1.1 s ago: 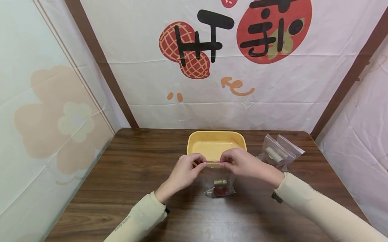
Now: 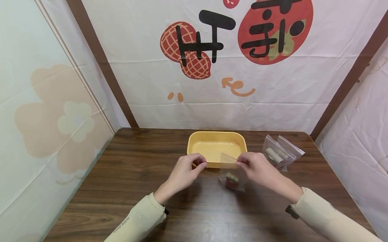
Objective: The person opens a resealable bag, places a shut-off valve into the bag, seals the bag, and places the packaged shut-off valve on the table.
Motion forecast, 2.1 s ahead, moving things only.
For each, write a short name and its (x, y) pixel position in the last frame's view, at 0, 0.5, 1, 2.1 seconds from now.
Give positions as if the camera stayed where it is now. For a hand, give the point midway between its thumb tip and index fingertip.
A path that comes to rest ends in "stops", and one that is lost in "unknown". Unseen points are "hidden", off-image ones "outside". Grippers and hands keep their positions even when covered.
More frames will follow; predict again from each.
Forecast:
clear resealable bag with red-handled shut-off valve: (233, 173) (243, 172) (251, 169) (259, 159)
right hand: (229, 164) (239, 163) (249, 160) (254, 150)

